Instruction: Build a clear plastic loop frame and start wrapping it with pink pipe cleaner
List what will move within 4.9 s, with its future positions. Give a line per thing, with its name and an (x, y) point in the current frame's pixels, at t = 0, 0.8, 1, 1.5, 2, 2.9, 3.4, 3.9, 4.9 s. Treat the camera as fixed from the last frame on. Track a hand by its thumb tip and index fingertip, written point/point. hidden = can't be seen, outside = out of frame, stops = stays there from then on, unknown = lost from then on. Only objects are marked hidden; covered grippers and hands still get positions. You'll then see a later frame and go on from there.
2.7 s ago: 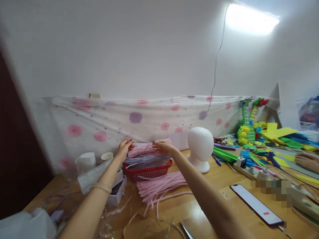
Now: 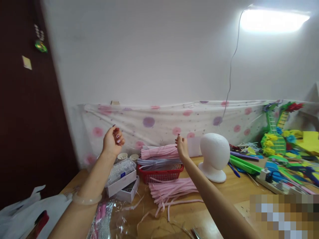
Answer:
scissors with pale handles: (196, 234) (196, 234) (196, 234) outside (209, 225) (200, 174) (194, 175) (195, 172) (190, 173)
thin silver wire: (147, 135) (165, 173) (139, 162) (153, 151) (177, 147) (169, 137) (174, 154) (173, 160) (171, 163)
left hand: (117, 125)/(117, 130) (112, 140)/(112, 152) (110, 138)/(113, 154) (134, 136)/(137, 146) (164, 134)/(163, 144) (150, 127)/(155, 136) (166, 150)/(167, 158) (166, 150)/(166, 157) (164, 153)/(164, 157)

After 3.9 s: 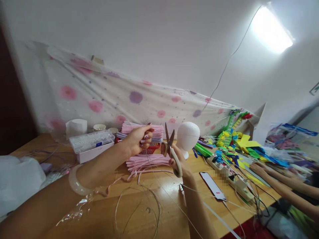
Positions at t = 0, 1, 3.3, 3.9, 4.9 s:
scissors with pale handles: (171, 149) (166, 150) (160, 185) stops
thin silver wire: (157, 135) (154, 138) (147, 145) (145, 139) (153, 149)
left hand: (151, 126)/(152, 130) (148, 128)/(149, 131) (131, 127)/(133, 129) (130, 134)/(130, 137) (141, 144)/(138, 150)
right hand: (170, 160)/(160, 149) (158, 152)/(162, 155) (166, 151)/(162, 152) (163, 138)/(161, 141) (171, 152)/(163, 154)

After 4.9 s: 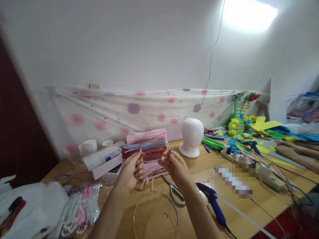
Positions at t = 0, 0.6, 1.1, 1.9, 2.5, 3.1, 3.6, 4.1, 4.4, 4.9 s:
thin silver wire: (154, 152) (153, 218) (150, 221) (158, 224) (158, 237) (170, 225) outside outside outside outside
left hand: (142, 150)/(140, 155) (123, 215)/(120, 217) (132, 218)/(127, 218) (138, 218)/(140, 219) (138, 235)/(137, 236) (124, 237)/(115, 226) outside outside outside outside
right hand: (169, 151)/(164, 155) (188, 218)/(183, 230) (178, 226)/outside (183, 228)/outside outside (191, 232)/outside outside outside outside outside

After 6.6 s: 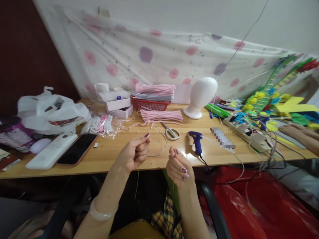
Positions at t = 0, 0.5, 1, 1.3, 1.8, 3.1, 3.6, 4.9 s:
thin silver wire: (160, 139) (161, 140) (159, 148) (159, 153) (160, 140) (160, 150) (154, 144) (157, 138)
left hand: (148, 137)/(145, 142) (147, 135)/(148, 142) (149, 145)/(152, 149) (150, 150)/(158, 156) (149, 136)/(149, 143) (152, 140)/(144, 151) (142, 134)/(142, 144) (137, 142)/(139, 140)
right hand: (173, 153)/(173, 158) (175, 150)/(176, 153) (177, 162)/(174, 156) (178, 165)/(168, 154) (178, 158)/(178, 157) (171, 165)/(168, 167) (172, 162)/(171, 163) (173, 145)/(176, 139)

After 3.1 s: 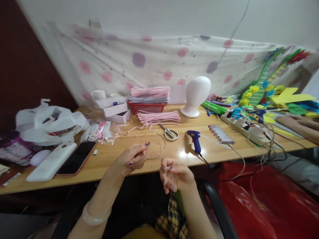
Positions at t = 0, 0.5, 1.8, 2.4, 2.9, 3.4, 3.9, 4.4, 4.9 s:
thin silver wire: (157, 153) (152, 147) (154, 141) (154, 137) (157, 136) (157, 130) (155, 125) (149, 134) (149, 134)
left hand: (149, 144)/(141, 155) (139, 138)/(140, 148) (136, 147)/(137, 145) (149, 136)/(150, 138) (159, 135)/(154, 142) (153, 127)/(145, 133) (140, 133)/(142, 131) (136, 140)/(140, 139) (133, 140)/(136, 137)
right hand: (169, 167)/(166, 169) (170, 163)/(169, 165) (171, 146)/(174, 140) (163, 143)/(159, 143) (160, 139)/(159, 142) (169, 146)/(173, 146) (172, 126)/(171, 129) (163, 131)/(161, 130) (164, 133)/(160, 132)

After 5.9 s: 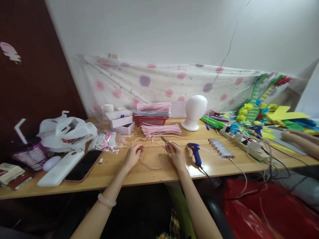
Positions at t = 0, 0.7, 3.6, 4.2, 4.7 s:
scissors with pale handles: (167, 142) (167, 142) hidden (121, 141) (121, 137)
thin silver wire: (155, 146) (153, 142) (107, 171) (115, 151) (111, 151)
left hand: (141, 151)/(144, 148) (140, 145)/(141, 142) (85, 154)/(92, 160) (110, 154)/(110, 163) (104, 148)/(100, 160)

